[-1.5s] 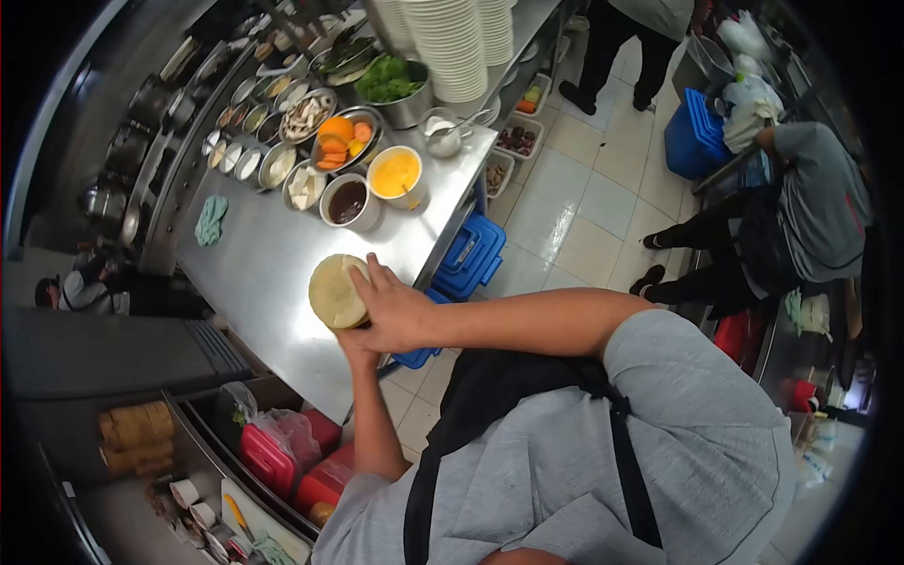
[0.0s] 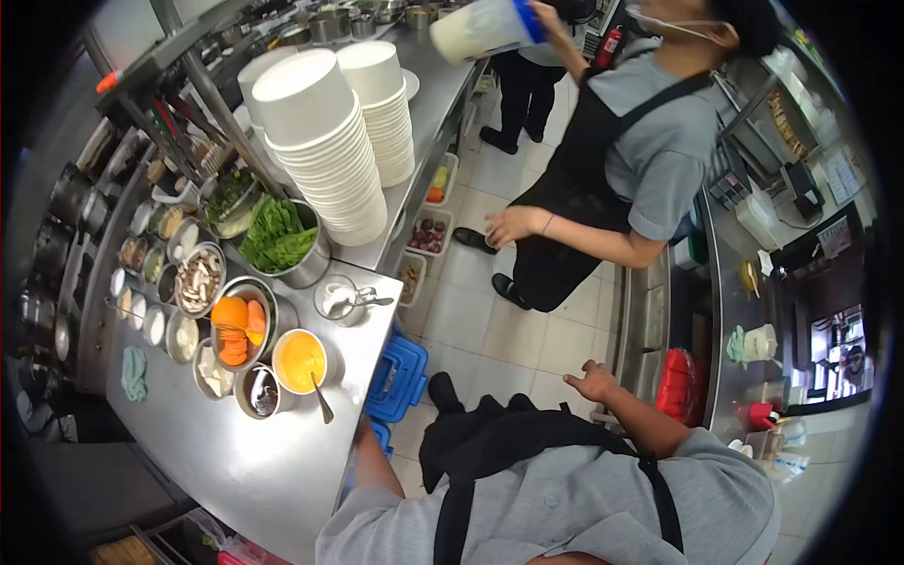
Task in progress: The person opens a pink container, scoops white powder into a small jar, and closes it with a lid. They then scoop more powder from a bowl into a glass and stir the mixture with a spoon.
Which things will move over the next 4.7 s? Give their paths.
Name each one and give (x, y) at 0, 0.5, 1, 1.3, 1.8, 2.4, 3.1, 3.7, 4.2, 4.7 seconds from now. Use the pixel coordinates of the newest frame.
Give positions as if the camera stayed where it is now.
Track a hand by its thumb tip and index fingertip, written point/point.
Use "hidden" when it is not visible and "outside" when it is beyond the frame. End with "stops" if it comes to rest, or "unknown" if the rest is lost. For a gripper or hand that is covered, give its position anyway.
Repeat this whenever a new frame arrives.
clear glass mug with white powder: (339, 299) (339, 299) (339, 299) (339, 299) (339, 299) (346, 306) (479, 240) (554, 192) (571, 135) (604, 107)
metal spoon: (362, 302) (362, 302) (362, 302) (362, 302) (362, 302) (350, 316) (489, 239) (584, 175) (596, 99) (623, 88)
left hand: (363, 388)/(346, 398) (595, 369)/(574, 355) (647, 388)/(632, 404) (536, 384)/(521, 375) (453, 360)/(425, 343) (371, 309)/(382, 310) (483, 270)/(476, 274) (541, 198)/(539, 212) (557, 137)/(555, 149) (592, 104)/(591, 112)
right hand: (569, 373)/(588, 367) (631, 347)/(594, 348) (607, 457)/(631, 426) (594, 507)/(606, 501) (594, 398)/(600, 393) (545, 371)/(553, 365) (475, 270)/(472, 252) (580, 195)/(577, 193) (597, 125)/(597, 118) (622, 105)/(619, 104)

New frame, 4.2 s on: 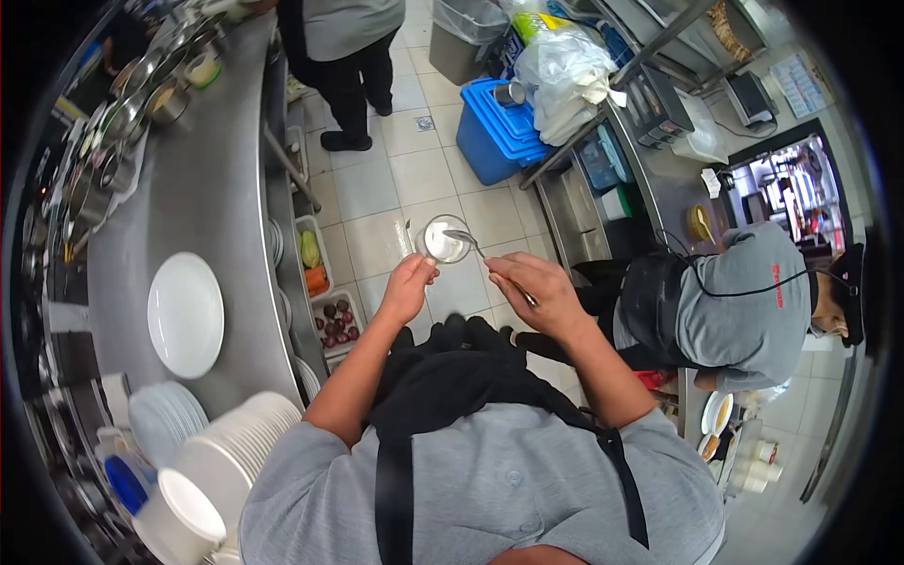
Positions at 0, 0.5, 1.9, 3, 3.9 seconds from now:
clear glass mug with white powder: (448, 240) (476, 128) (436, 30) outside outside
metal spoon: (484, 257) (506, 119) (461, 11) outside outside
left hand: (429, 259)/(434, 272) (457, 138)/(460, 152) (423, 31)/(427, 41) outside outside
right hand: (496, 275)/(491, 260) (513, 134)/(505, 131) (463, 14)/(456, 19) outside outside

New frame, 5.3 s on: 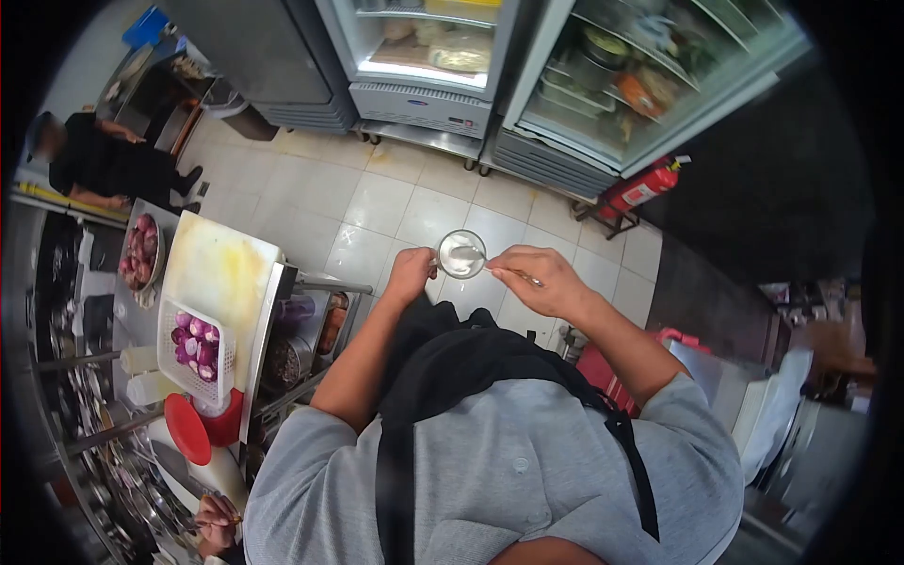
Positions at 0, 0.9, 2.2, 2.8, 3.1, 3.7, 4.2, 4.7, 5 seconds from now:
clear glass mug with white powder: (460, 254) (345, 84) (174, 119) (128, 140) (116, 175) (98, 220) (91, 253) (86, 259) (95, 272)
metal spoon: (494, 264) (346, 57) (165, 104) (127, 126) (100, 156) (88, 212) (73, 243) (79, 255) (75, 266)
left hand: (429, 249)/(436, 265) (323, 90)/(332, 101) (167, 133)/(173, 133) (124, 152)/(130, 148) (113, 186)/(118, 181) (98, 231)/(103, 228) (95, 251)/(96, 252) (88, 252)/(91, 246) (98, 266)/(98, 260)
right hand: (499, 268)/(492, 265) (357, 58)/(350, 56) (168, 101)/(165, 105) (125, 125)/(127, 130) (102, 151)/(99, 155) (88, 208)/(88, 212) (71, 238)/(71, 242) (75, 257)/(79, 259) (70, 268)/(72, 270)

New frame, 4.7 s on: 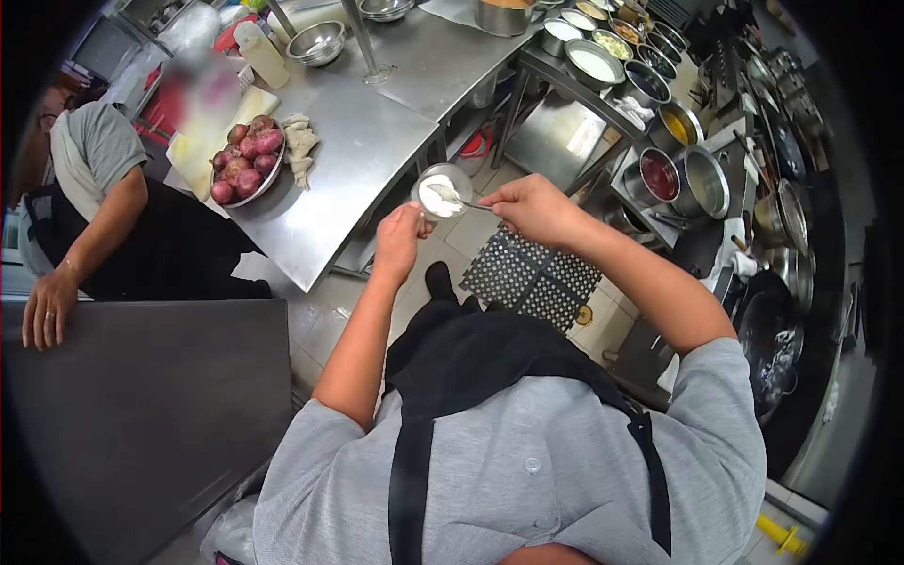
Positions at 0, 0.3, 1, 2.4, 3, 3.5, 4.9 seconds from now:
clear glass mug with white powder: (444, 192) (421, 166) (420, 89) (425, 72) stops
metal spoon: (470, 203) (434, 148) (429, 77) (433, 41) (435, 55) (438, 52) (430, 45)
left hand: (414, 201)/(422, 222) (395, 173)/(403, 189) (395, 97)/(402, 111) (433, 84)/(430, 99) (440, 85)/(425, 101) stops
right hand: (500, 204)/(485, 198) (486, 154)/(464, 143) (457, 86)/(439, 78) (466, 42)/(456, 36) (458, 44)/(449, 51) (468, 46)/(464, 46) (444, 29)/(440, 38)

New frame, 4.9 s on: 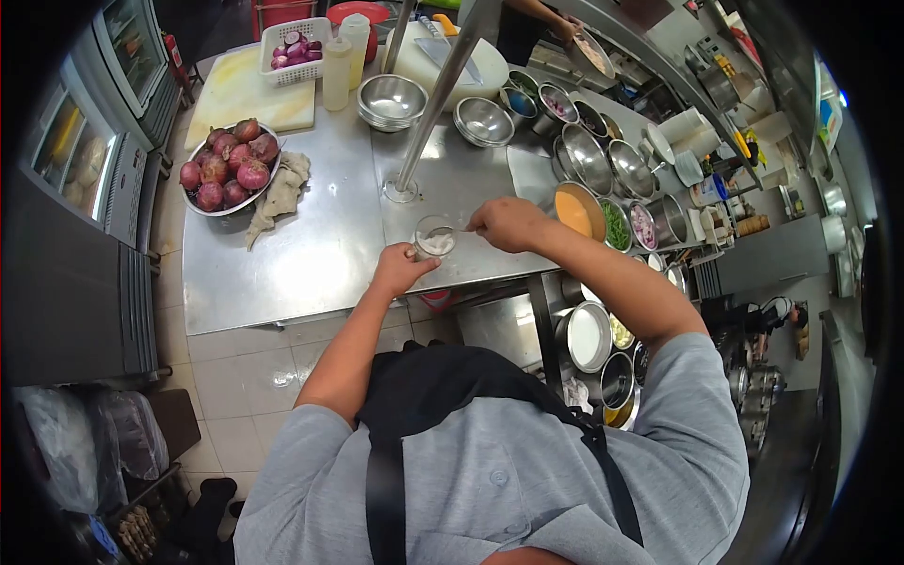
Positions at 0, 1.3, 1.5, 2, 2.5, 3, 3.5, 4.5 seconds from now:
right hand: (482, 229)/(473, 230) (481, 241)/(479, 241) (477, 246)/(474, 245) (478, 240)/(474, 240) (477, 234)/(465, 234) (475, 242)/(467, 242) (471, 229)/(465, 232) (464, 237)/(463, 241)

